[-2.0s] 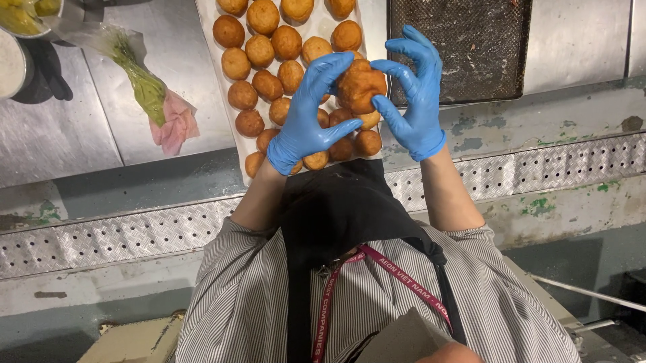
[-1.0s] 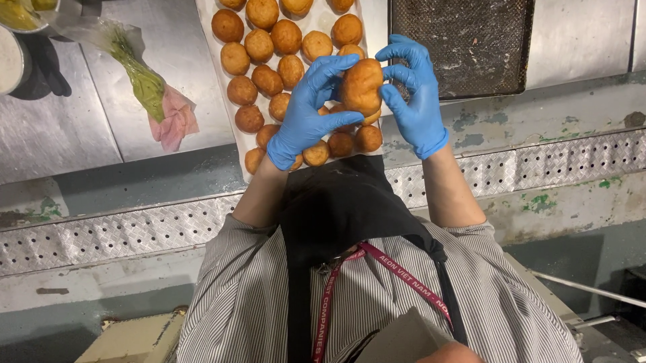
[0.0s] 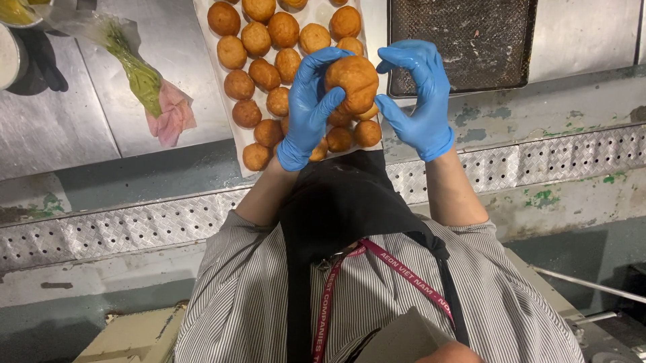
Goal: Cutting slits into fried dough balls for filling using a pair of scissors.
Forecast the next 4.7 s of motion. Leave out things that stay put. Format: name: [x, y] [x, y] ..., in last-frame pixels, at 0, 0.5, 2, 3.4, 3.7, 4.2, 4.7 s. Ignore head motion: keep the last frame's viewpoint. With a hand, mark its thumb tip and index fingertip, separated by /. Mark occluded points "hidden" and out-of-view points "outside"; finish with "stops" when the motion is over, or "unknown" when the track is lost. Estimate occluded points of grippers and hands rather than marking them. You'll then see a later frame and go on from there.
fried dough ball: [351, 85] [356, 81] [358, 76] [220, 91] [200, 111] [206, 93] [236, 47]
left hand: [346, 93]/[338, 56] [356, 97]/[345, 53] [347, 100]/[337, 64] [195, 105]/[221, 76] [212, 107]/[198, 94] [213, 108]/[190, 83] [256, 65]/[211, 24]
right hand: [374, 94]/[383, 60] [370, 88]/[381, 53] [371, 93]/[379, 49] outside outside outside outside

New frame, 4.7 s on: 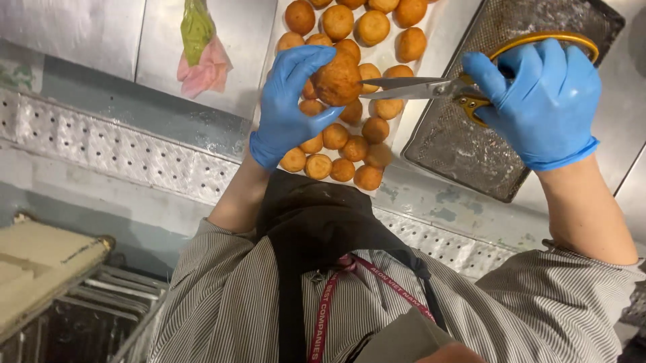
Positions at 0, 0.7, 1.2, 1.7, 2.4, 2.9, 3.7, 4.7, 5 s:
yellow-handled scissors: [454, 89] [442, 108] [467, 24] hidden hidden hidden hidden hidden hidden
fried dough ball: [336, 79] [380, 89] [331, 82] [347, 76] [395, 113] [392, 45] [404, 52] stops
fried dough ball: [399, 76] [399, 76] [399, 76] [399, 76] [399, 76] [399, 76] [449, 94] [423, 71] [422, 75]
fried dough ball: [410, 44] [410, 44] [410, 44] [410, 44] [410, 44] [410, 44] [410, 44] [430, 39] [434, 38]
left hand: [343, 101]/[332, 53] [375, 105]/[388, 71] [331, 104]/[318, 61] [352, 97]/[343, 66] [388, 122]/[404, 106] [394, 40]/[401, 37] [418, 106]/[434, 93] [413, 67]/[432, 53] [404, 57]/[423, 30]
right hand: [495, 83]/[483, 70] [463, 94]/[488, 108] [462, 29]/[476, 24] [369, 99]/[360, 87] [397, 132]/[394, 107] [430, 153]/[461, 126] [430, 118]/[446, 96] [445, 145]/[471, 116] [440, 142]/[465, 113]

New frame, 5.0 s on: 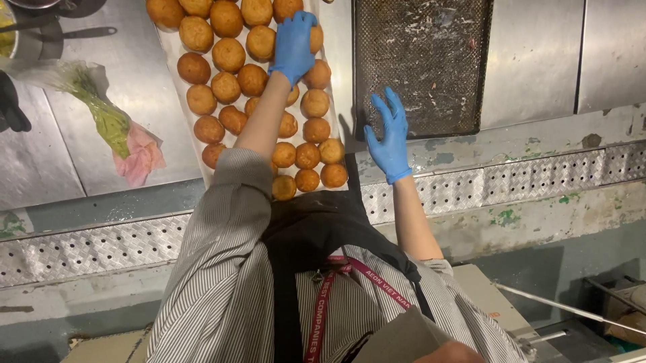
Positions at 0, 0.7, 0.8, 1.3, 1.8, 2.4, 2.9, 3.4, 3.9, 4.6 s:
yellow-handled scissors: hidden hidden hidden hidden hidden hidden hidden hidden outside [331, 87]
fried dough ball: [313, 38] [293, 124] [298, 130] [304, 140] [318, 145] [329, 135] [314, 147] [266, 113] [219, 122] [218, 130]
left hand: [306, 60]/[309, 28] [317, 135]/[291, 102] [322, 143]/[293, 106] [322, 151]/[306, 123] [323, 166]/[311, 114] [300, 145]/[304, 110] [326, 174]/[312, 116] [271, 111]/[271, 102] [263, 135]/[211, 108] [257, 135]/[220, 106]
right hand: [366, 133]/[373, 98] [322, 136]/[316, 116] [307, 148]/[321, 114] [320, 151]/[330, 132] [350, 127]/[342, 97] [353, 133]/[338, 110] [332, 155]/[329, 108] outside outside [354, 84]/[335, 67]

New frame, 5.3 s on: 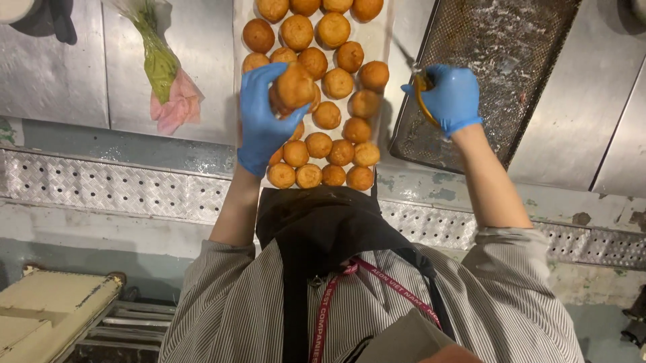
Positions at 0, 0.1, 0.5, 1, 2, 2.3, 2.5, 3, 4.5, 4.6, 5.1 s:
yellow-handled scissors: [418, 77] [420, 59] [428, 36] stops
fried dough ball: [293, 87] [295, 91] [318, 85] [338, 84] [416, 22] stops
fried dough ball: [333, 30] [333, 30] [333, 30] [333, 30] [335, 30] [336, 30] [340, 32] [395, 62] [351, 94] [361, 98] [368, 94]
left hand: [311, 106]/[291, 72] [310, 106]/[286, 68] [325, 109]/[314, 82] [340, 104]/[336, 79] [353, 13]/outside [334, 18]/outside [332, 31]/[351, 16] [373, 72]/[395, 41] [360, 119]/[356, 63] [365, 120]/[365, 72] [368, 115]/[369, 85]
right hand: [401, 90]/[417, 75] [406, 67]/[417, 72] [367, 78]/[356, 67] [356, 111]/[341, 94] [423, 86]/[438, 59] [429, 88]/[445, 61] [424, 89]/[437, 64] [403, 86]/[430, 50] [404, 92]/[391, 85] [399, 102]/[385, 96] [403, 121]/[387, 104]

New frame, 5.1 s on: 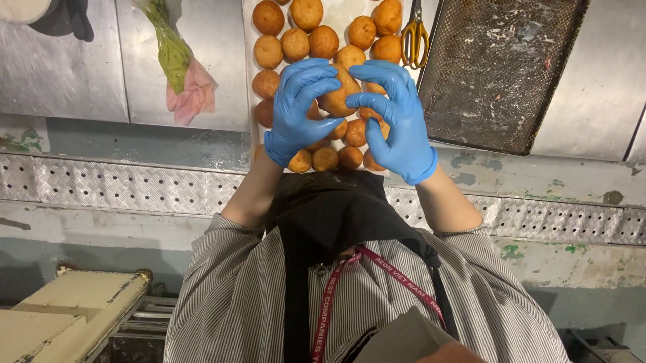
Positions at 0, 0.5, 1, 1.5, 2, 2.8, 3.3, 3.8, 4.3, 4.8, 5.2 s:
yellow-handled scissors: [416, 22] [408, 20] [407, 77] [389, 84] [442, 36] outside stops
fried dough ball: [338, 91] [282, 76] [302, 67] [325, 80] [283, 79] [328, 71] [336, 51] outside stops
fried dough ball: [306, 11] [306, 11] [306, 11] [306, 11] [306, 11] [306, 11] [306, 11] [291, 4] [327, 59] [331, 77] [340, 85]
left hand: [343, 111]/[336, 81] [303, 97]/[278, 62] [305, 94]/[296, 56] [326, 100]/[325, 67] [291, 94]/[277, 63] [331, 100]/[329, 70] [330, 67]/[342, 44] [291, 25]/outside [335, 83]/[325, 53] [337, 89]/[338, 70] [348, 88]/[352, 71]
right hand: [374, 117]/[355, 101] [403, 41]/[418, 27] [429, 76]/[428, 44] [409, 76]/[407, 58] [431, 37]/[443, 29] [359, 97]/[343, 84] [371, 105]/[361, 80] [395, 108]/[404, 79] [352, 96]/[340, 69] [366, 99]/[347, 75] [358, 115]/[346, 89]

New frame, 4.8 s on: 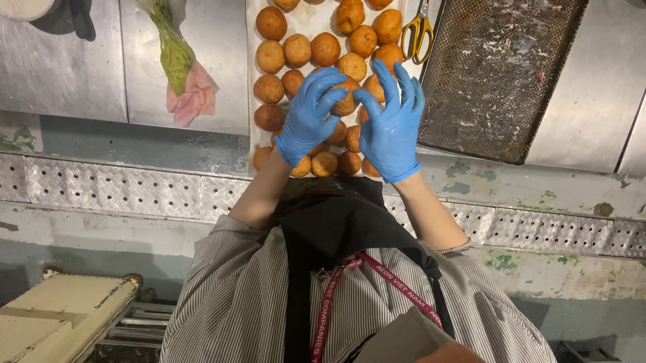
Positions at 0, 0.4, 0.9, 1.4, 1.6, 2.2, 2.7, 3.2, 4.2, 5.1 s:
fried dough ball: [343, 97] [350, 103] [319, 24] stops
dark fried dough ball: [272, 23] [272, 23] [271, 29] [328, 67] [321, 81] [353, 98] [314, 61] [280, 29] stops
fried dough ball: hidden outside outside outside outside outside outside [340, 41] [360, 101] [352, 104]
left hand: [343, 106]/[346, 89] [353, 104]/[359, 89] [292, 30]/outside [342, 85]/[321, 46] [340, 95]/[316, 60] [352, 99]/[360, 79] [295, 0]/outside [345, 56]/[334, 14] [361, 111]/[358, 89] [358, 115]/[358, 93]
right hand: [372, 116]/[354, 93] [363, 131]/[352, 105] [387, 134]/[399, 90] [362, 113]/[357, 79] [347, 115]/[337, 83] [362, 123]/[362, 107] [398, 132]/[404, 101] [395, 125]/[401, 96] [366, 119]/[368, 100] [356, 116]/[368, 100]

